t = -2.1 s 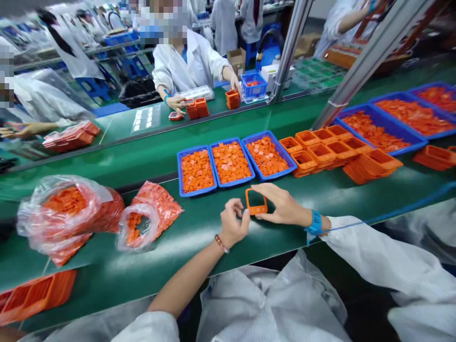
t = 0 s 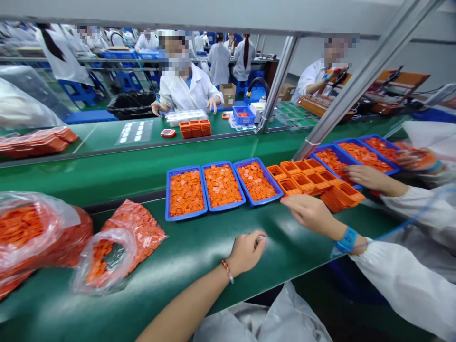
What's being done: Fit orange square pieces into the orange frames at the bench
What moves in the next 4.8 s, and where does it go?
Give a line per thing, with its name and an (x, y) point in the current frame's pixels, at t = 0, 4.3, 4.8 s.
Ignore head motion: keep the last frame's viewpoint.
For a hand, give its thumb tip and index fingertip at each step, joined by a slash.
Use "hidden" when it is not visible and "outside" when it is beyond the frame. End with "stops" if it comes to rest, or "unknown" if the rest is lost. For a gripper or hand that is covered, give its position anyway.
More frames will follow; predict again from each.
left hand: (265, 240)/(268, 240) outside outside

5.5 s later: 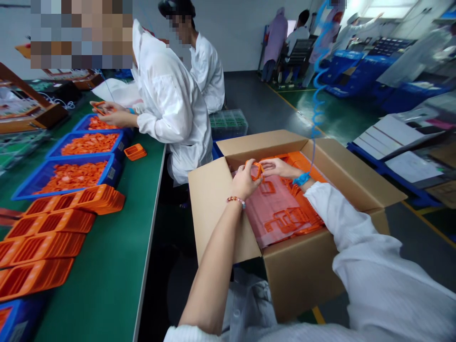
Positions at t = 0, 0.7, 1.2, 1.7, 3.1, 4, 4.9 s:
stack of orange frames: (256, 170) (249, 165) (252, 166) (253, 170) (251, 169) (257, 170) (247, 175)
left hand: (262, 178)/(255, 162) (260, 167)/(248, 156) (263, 171)/(252, 153) (262, 175)/(255, 161) (261, 172)/(252, 157) (261, 170)/(255, 157) (251, 163)/(249, 162)
right hand: (260, 176)/(256, 168) (258, 182)/(252, 157) (260, 180)/(253, 159) unknown

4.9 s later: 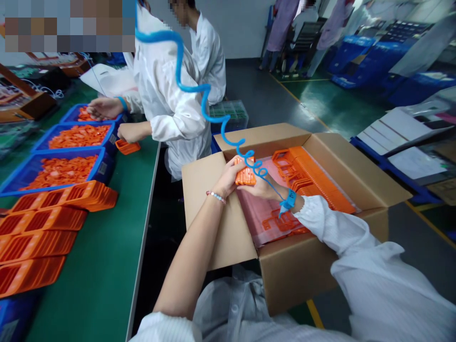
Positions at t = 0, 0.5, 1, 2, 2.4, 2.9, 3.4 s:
stack of orange frames: (245, 173) (237, 180) (193, 209) (49, 318) (53, 315) (52, 316) (40, 331)
left hand: (250, 160)/(248, 159) (242, 177)/(242, 167) (150, 222)/(159, 218) (171, 277)/(174, 273) stops
right hand: (238, 187)/(235, 160) (228, 196)/(223, 194) (189, 231)/(182, 231) (73, 317)/(73, 327) (75, 315)/(71, 325) (77, 313)/(60, 328) (69, 319)/(41, 338)

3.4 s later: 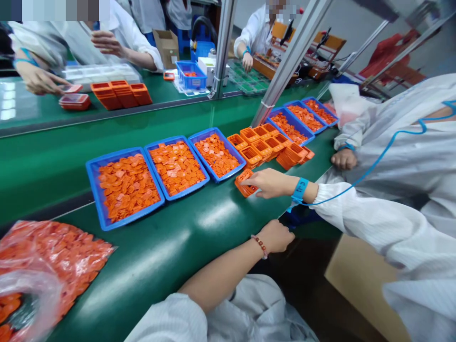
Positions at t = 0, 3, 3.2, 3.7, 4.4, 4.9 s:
left hand: (287, 242)/(286, 240) (295, 234)/(290, 231) stops
right hand: (257, 193)/(241, 184) outside outside outside outside outside

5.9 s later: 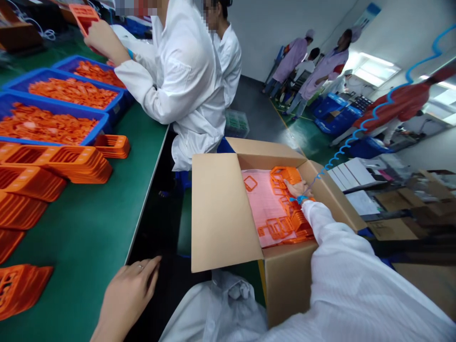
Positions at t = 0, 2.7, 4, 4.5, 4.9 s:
stack of orange frames: (291, 181) (237, 217) hidden outside outside
left hand: (156, 267)/(160, 258) (156, 271)/(164, 266) (163, 322)/(164, 316) (166, 320)/(168, 314) (163, 332)/(168, 321)
right hand: (284, 180)/(301, 183) (240, 266)/(212, 198) unknown

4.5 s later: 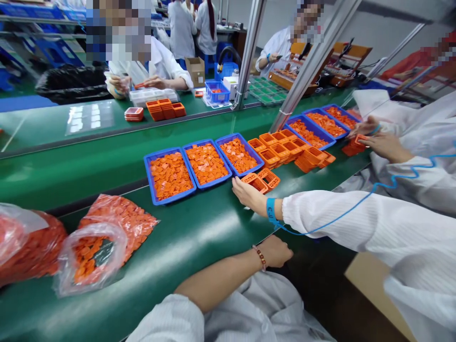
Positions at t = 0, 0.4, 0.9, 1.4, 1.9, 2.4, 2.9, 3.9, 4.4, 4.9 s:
single orange frame: hidden hidden hidden hidden hidden hidden (262, 181) (200, 194) (195, 236) (194, 245)
small orange square piece: hidden hidden hidden (248, 156) (283, 164) (275, 173) (263, 178) (223, 197) hidden hidden
left hand: (283, 259)/(283, 258) (291, 261)/(292, 261) (258, 224)/(262, 223) (255, 223)/(259, 222) (259, 223)/(261, 223) (258, 222)/(261, 221) (249, 205)/(240, 189) (207, 196)/(202, 198) (197, 246)/(182, 230) outside/(94, 335)
right hand: (246, 195)/(234, 189) (246, 165)/(241, 156) (253, 164)/(249, 166) (251, 159)/(249, 161) (280, 163)/(282, 168) (274, 173)/(274, 174) (252, 172)/(253, 176) (224, 200)/(221, 197) (198, 248)/(195, 260) outside/(126, 319)

